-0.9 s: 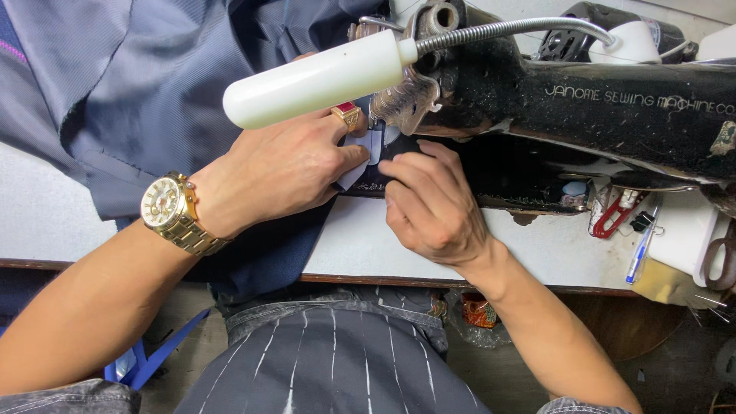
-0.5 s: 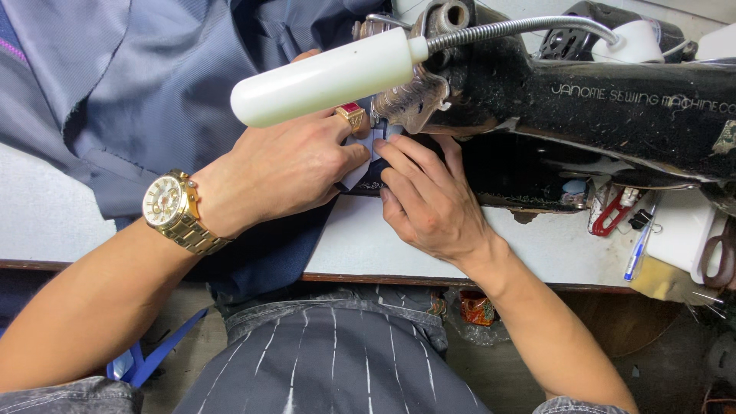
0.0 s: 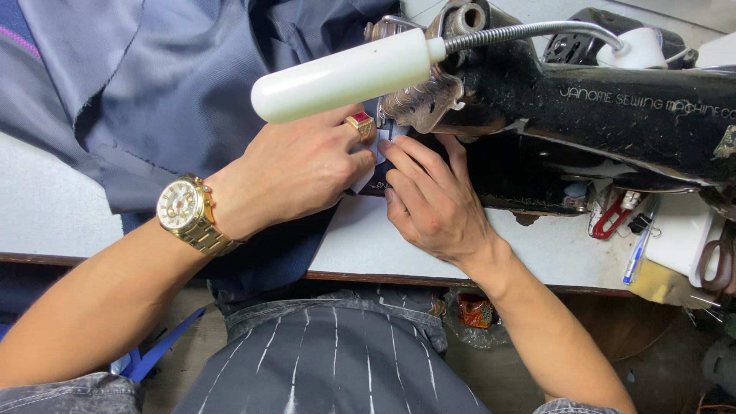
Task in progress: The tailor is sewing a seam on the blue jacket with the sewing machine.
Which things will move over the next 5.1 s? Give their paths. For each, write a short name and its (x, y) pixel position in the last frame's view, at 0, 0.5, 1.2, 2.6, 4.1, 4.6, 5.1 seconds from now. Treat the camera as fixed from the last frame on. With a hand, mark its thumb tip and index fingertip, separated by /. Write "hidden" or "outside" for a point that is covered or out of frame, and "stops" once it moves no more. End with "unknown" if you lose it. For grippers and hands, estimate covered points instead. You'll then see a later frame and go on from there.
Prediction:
blue jacket with satin lining: (205, 98) (204, 97) (203, 100) (207, 104) (192, 88) (191, 82) (225, 57)
left hand: (361, 162)/(344, 171) (368, 173)/(357, 171) (362, 177)/(361, 167) (347, 149)/(353, 156) (332, 83)/(347, 112) (332, 76)/(358, 105) (339, 156)/(367, 155)
right hand: (393, 188)/(391, 183) (392, 191)/(395, 187) (386, 188)/(392, 182) (388, 134)/(389, 85) unknown

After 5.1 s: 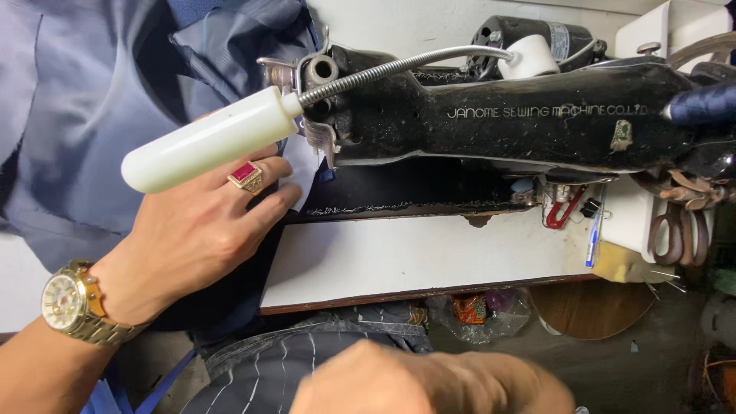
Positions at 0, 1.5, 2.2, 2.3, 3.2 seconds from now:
blue jacket with satin lining: (121, 121) (137, 122) (146, 125) stops
left hand: (264, 194)/(293, 189) (304, 192)/(310, 179) (302, 190)/(317, 172) (306, 192)/(318, 177) (308, 184)/(314, 174)
right hand: outside (354, 203)/(354, 199) (350, 193)/(356, 201) (344, 193)/(344, 189) (348, 190)/(353, 194)

